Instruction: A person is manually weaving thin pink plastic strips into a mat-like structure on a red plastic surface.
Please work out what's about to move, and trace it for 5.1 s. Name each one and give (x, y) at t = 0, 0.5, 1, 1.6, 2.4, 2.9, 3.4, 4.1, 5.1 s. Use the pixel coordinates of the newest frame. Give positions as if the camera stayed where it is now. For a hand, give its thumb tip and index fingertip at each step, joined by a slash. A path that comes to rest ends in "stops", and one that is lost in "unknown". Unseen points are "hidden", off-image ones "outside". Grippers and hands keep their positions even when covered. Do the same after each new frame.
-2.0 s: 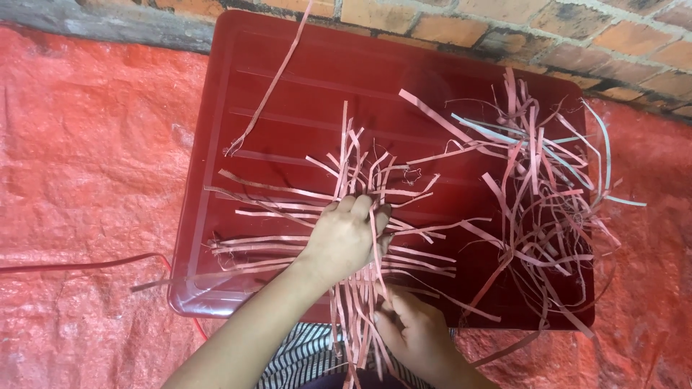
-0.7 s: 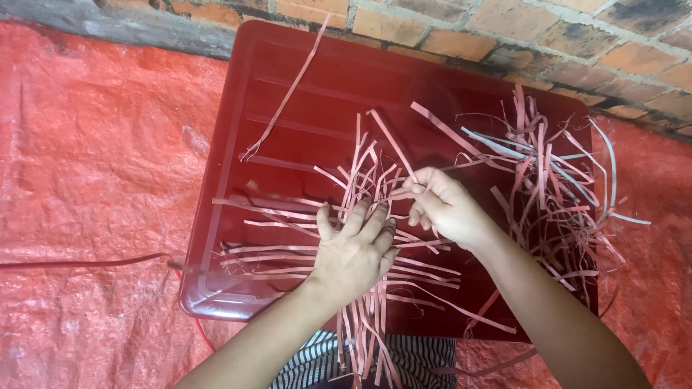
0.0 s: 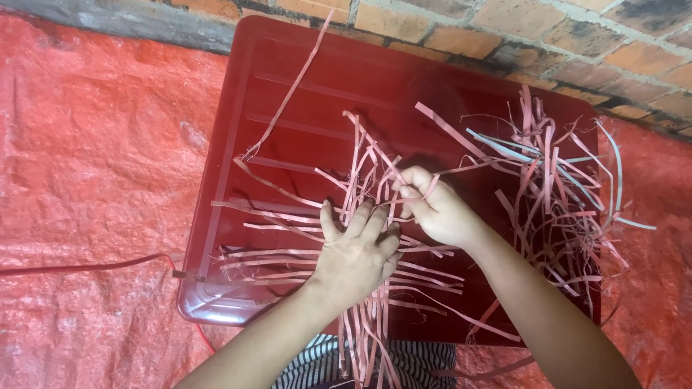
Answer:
thin pink plastic strip: (397, 173) (392, 160) (387, 160) (386, 153) (366, 156) (361, 160) (395, 155) (425, 157) (355, 207)
right hand: (404, 191)/(396, 190) (402, 183)/(392, 182) (401, 181)/(391, 186) (396, 182)/(388, 185) (382, 192)/(375, 193) (382, 191)/(379, 199) (414, 197)/(400, 197) (430, 193)/(420, 193) (392, 210)/(372, 209)

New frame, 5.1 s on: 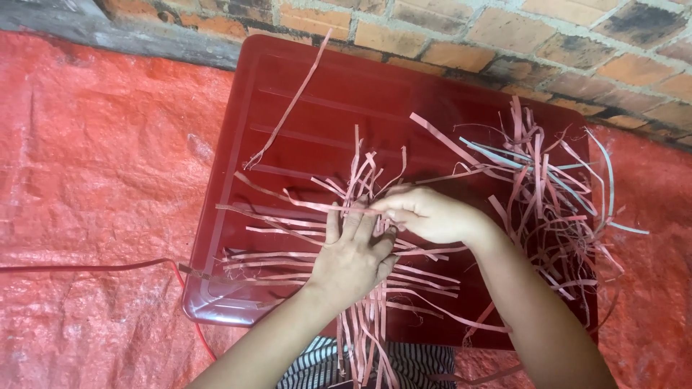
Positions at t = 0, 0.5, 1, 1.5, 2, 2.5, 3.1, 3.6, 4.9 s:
thin pink plastic strip: (353, 210) (343, 208) stops
right hand: (387, 213)/(369, 211) (391, 207)/(382, 210) (388, 217)/(386, 219) (393, 219)/(391, 215) (407, 216)/(401, 217) (416, 215)/(407, 214) (404, 219)/(396, 218) (422, 215)/(414, 217) (386, 218)/(379, 209)

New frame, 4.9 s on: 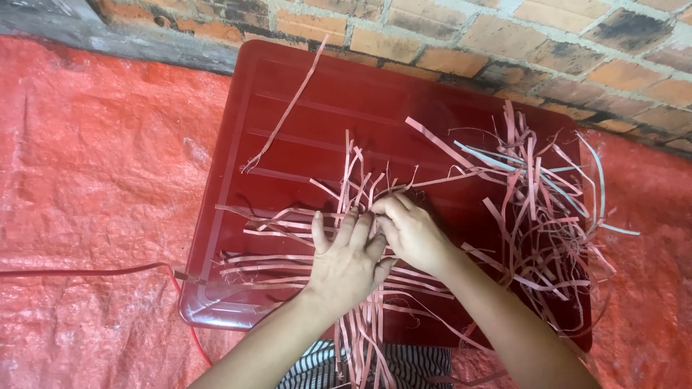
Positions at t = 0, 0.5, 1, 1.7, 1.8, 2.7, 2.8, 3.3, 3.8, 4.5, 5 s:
thin pink plastic strip: (337, 216) hidden hidden (324, 210) (323, 209) (317, 208) (316, 207) (316, 209) stops
left hand: (389, 259)/(381, 234) (341, 223)/(344, 215) (373, 224)/(376, 224) (376, 226)/(378, 232) (377, 225)/(376, 227) (368, 212)/(364, 198) (367, 212)/(365, 196) (370, 211)/(362, 185) (370, 214)/(366, 189) (369, 209)/(374, 199) (369, 206)/(371, 197)

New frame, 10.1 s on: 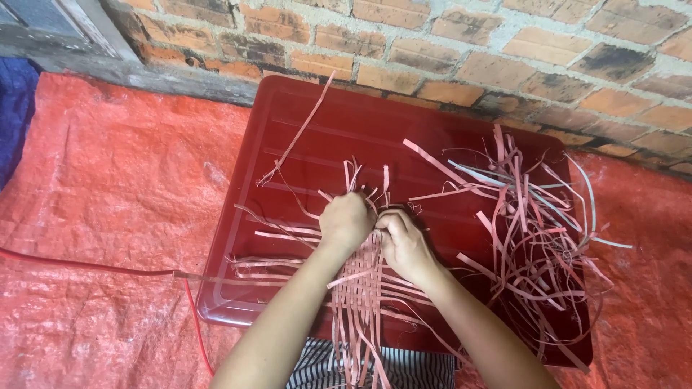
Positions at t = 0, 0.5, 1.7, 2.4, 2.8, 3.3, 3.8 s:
left hand: (369, 213)/(367, 213) (369, 213)/(363, 208) (371, 214)/(369, 210) (370, 214)/(373, 210) (367, 222)/(375, 216) (364, 234)/(373, 232) (367, 238)/(373, 234)

